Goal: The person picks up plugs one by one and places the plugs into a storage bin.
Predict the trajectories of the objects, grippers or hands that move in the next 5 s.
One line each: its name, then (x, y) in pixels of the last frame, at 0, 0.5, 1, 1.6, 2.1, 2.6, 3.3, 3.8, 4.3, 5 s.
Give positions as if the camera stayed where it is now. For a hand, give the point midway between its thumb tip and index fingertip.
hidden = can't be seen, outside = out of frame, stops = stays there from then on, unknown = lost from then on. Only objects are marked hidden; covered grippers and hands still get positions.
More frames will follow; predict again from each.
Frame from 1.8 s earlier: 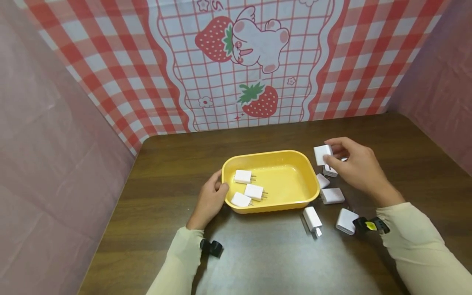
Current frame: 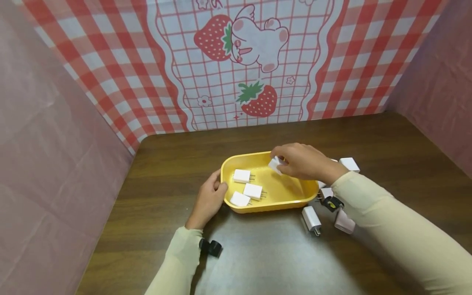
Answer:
white charger plug: (276, 165) (268, 167) (264, 169) (263, 175) stops
right hand: (277, 164) (269, 164) (263, 167) (266, 166) (270, 164) (280, 163) (297, 159) (312, 160) (329, 164) (345, 168)

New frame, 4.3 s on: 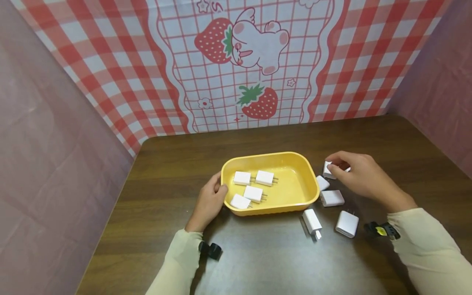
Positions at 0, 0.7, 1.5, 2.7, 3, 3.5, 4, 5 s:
right hand: (330, 166) (346, 170) (357, 169) (349, 169) (350, 170) (352, 168) (354, 167) (357, 162)

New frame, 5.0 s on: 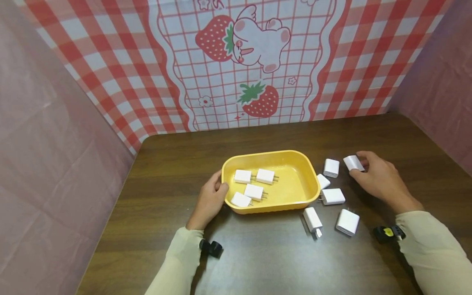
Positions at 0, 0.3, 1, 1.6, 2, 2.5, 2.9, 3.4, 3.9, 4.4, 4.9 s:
white charger plug: (353, 164) (351, 163) (336, 162) (320, 165) (307, 170) (288, 178) (281, 183) (274, 190) stops
right hand: (358, 161) (354, 161) (339, 161) (322, 165) (309, 170) (290, 179) (282, 182) (285, 179) (302, 174) (308, 174) (321, 177)

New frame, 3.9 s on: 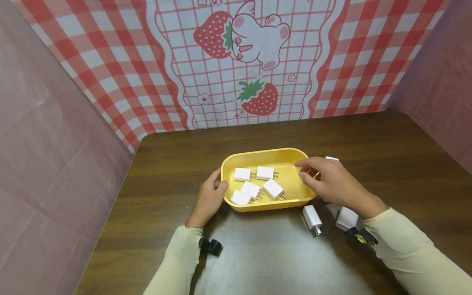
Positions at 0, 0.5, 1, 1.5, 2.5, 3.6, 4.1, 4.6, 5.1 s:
right hand: (301, 172) (308, 171) (320, 175) (329, 183) (342, 195) (344, 216) stops

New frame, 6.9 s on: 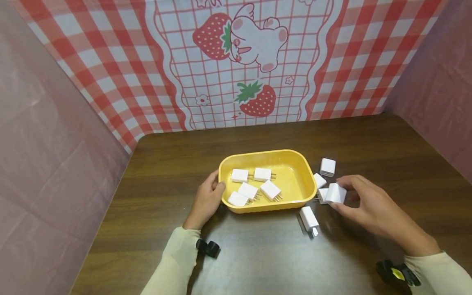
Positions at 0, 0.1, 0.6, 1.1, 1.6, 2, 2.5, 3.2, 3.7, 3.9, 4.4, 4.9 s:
white charger plug: (336, 194) (333, 192) (318, 182) (298, 178) (282, 180) (269, 183) (264, 198) stops
right hand: (338, 195) (335, 193) (320, 184) (300, 180) (284, 181) (274, 184) (275, 184) (284, 179) (303, 177) (310, 180) (324, 184) (328, 191)

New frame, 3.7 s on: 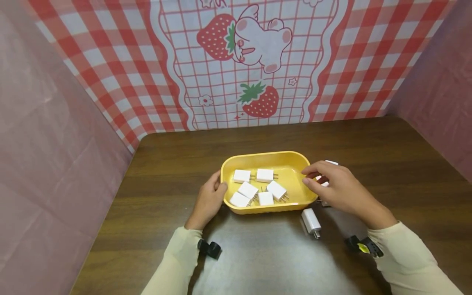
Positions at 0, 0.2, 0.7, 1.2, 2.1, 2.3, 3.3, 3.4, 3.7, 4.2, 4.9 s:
white charger plug: (325, 203) (325, 203) (325, 203) (325, 203) (334, 200) (335, 201) (338, 203) (339, 203) (340, 201) (337, 196) (331, 188)
right hand: (306, 179) (312, 182) (327, 186) (330, 193) (328, 200) (329, 201) (334, 200) (334, 200) (336, 196) (336, 192) (332, 182)

